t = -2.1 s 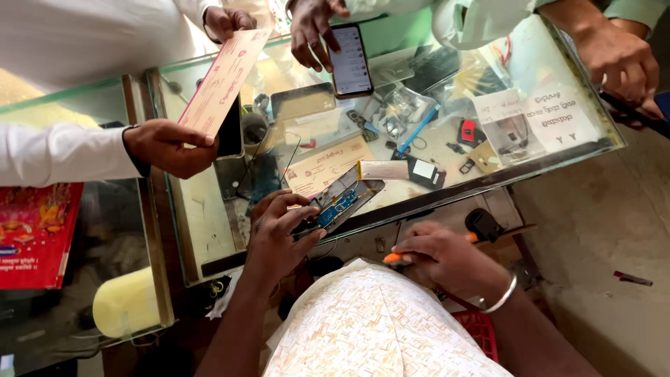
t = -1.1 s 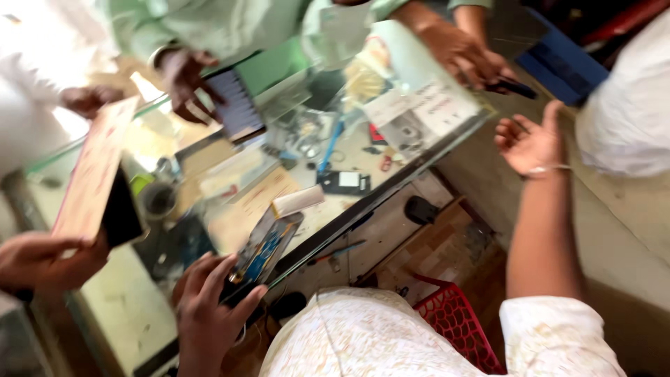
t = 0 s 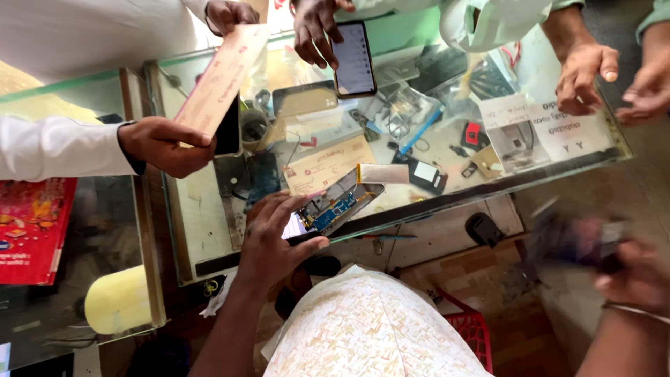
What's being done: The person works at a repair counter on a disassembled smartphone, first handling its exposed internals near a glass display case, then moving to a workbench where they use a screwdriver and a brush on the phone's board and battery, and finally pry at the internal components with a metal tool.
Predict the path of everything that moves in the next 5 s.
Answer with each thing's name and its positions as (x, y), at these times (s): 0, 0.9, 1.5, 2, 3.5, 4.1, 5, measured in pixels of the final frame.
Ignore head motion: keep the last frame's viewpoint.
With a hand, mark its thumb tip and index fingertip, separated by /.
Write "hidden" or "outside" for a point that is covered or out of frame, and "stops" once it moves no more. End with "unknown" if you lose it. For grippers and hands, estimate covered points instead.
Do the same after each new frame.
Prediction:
orange and teal toothbrush: (385, 236) (385, 236) hidden hidden (392, 180) (388, 180) (379, 187)
dark smartphone with glossy screen: (576, 244) (340, 245) stops
left hand: (326, 242)/(304, 197) (328, 241)/(306, 200) (327, 237)/(310, 200) (325, 234)/(309, 199) (328, 232)/(322, 210) (322, 230)/(320, 208) (317, 225)/(313, 214)
right hand: (627, 238)/(597, 229) (329, 238)/(323, 231) (369, 241)/(364, 230) (354, 261)/(355, 240) (372, 196)/(356, 190) (365, 198)/(347, 194) (364, 206)/(345, 203)

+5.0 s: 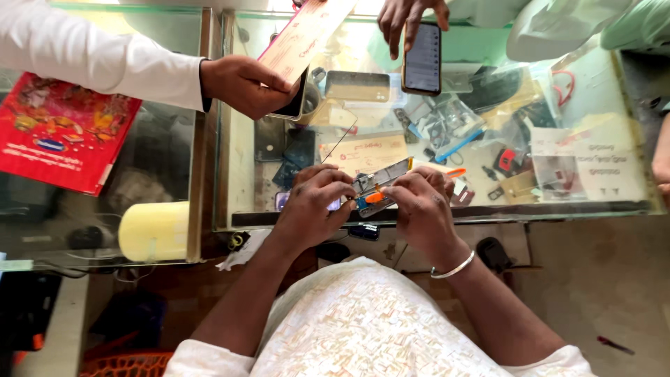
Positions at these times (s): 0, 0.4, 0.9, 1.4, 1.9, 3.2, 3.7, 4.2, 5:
orange and teal toothbrush: (416, 185) (417, 186) (399, 189) (411, 181) (420, 181) (412, 186) (438, 177) (427, 177) (409, 187)
right hand: (401, 199)/(386, 192) (405, 197)/(387, 190) (391, 204)/(375, 194) (393, 199)/(378, 189) (404, 201)/(385, 188) (408, 203)/(392, 197) (421, 195)/(403, 188) (411, 202)/(392, 191) (407, 212)/(393, 201)

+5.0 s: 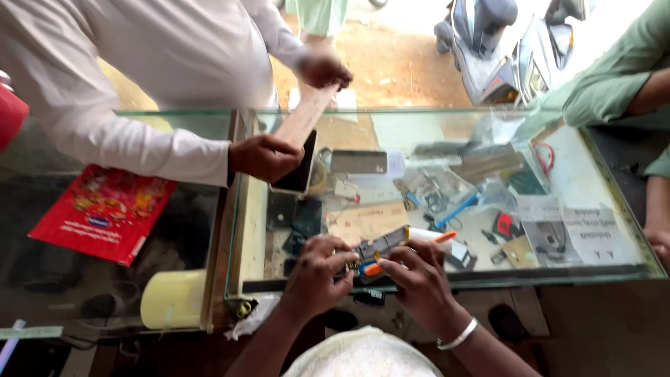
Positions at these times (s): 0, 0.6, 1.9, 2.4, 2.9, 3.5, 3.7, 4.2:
disassembled smartphone with attached battery: (381, 252) (379, 253) (370, 262) (375, 261) (381, 254) stops
orange and teal toothbrush: (409, 252) (408, 247) (381, 221) (374, 213) (422, 224) (435, 259) (432, 303) hidden
left hand: (347, 277)/(352, 260) (347, 275)/(354, 259) (351, 274)/(348, 234) (351, 272)/(344, 227) (350, 272)/(353, 254) (350, 271)/(353, 257) (352, 278)/(351, 255) (354, 284)/(348, 251)
right hand: (410, 277)/(394, 266) (406, 263)/(389, 255) (378, 245)/(366, 242) (379, 237)/(362, 236) (418, 238)/(391, 225) (410, 276)/(386, 254) (423, 323)/(394, 308) (412, 324)/(405, 312)

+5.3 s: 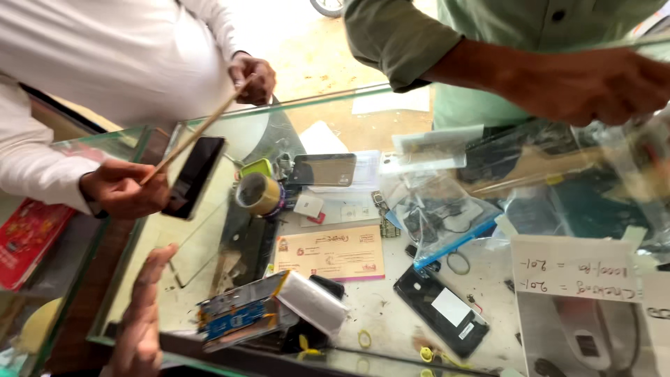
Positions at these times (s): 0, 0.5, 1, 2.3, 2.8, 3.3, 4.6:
disassembled smartphone with attached battery: (249, 312) (249, 312) (249, 312) hidden (258, 308) hidden outside
left hand: (142, 345)/(159, 253) (139, 339)/(166, 253) (160, 334)/(174, 253) unknown

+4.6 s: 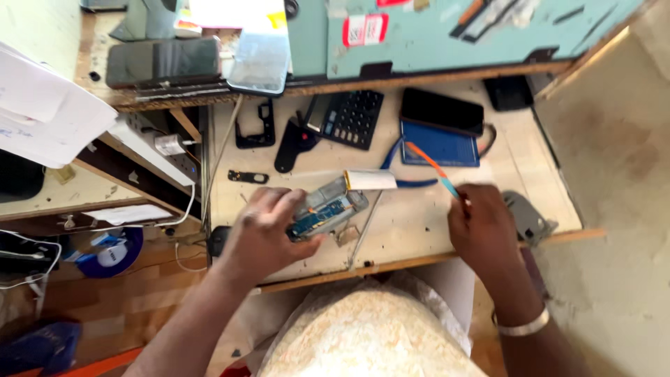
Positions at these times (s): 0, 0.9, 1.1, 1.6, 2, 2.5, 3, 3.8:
orange and teal toothbrush: (445, 181) (374, 214) (356, 238) (350, 239) (360, 224) (342, 240) (369, 222) (368, 222)
left hand: (318, 238)/(303, 193) (299, 234)/(305, 224) stops
right hand: (450, 203)/(454, 192) (379, 248)/(375, 239) (381, 256)/(366, 232) (377, 259)/(370, 245) (374, 253)/(372, 253) (374, 253)/(359, 231) (383, 256)/(371, 240) (389, 250)/(382, 236)

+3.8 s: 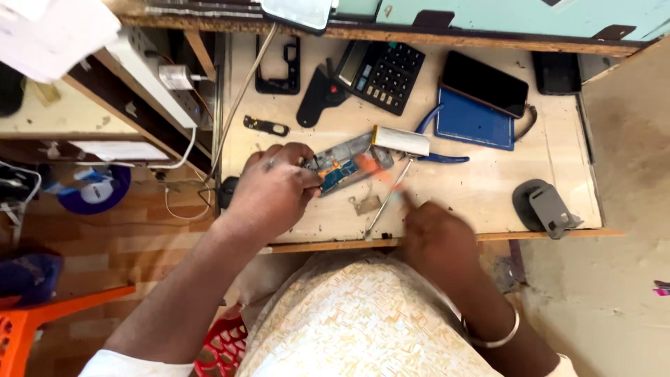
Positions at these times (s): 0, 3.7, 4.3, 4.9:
disassembled smartphone with attached battery: (343, 165) (357, 160) stops
orange and teal toothbrush: (395, 194) (397, 194) (449, 139) (460, 142)
thin metal screwdriver: (387, 199) (387, 199) (387, 199) (370, 216)
left hand: (314, 193)/(319, 188) outside (331, 125)/(319, 106) (366, 212)/(356, 196)
right hand: (406, 226)/(401, 210) (411, 211)/(402, 195) (417, 198)/(441, 168) (395, 210)/(388, 199)

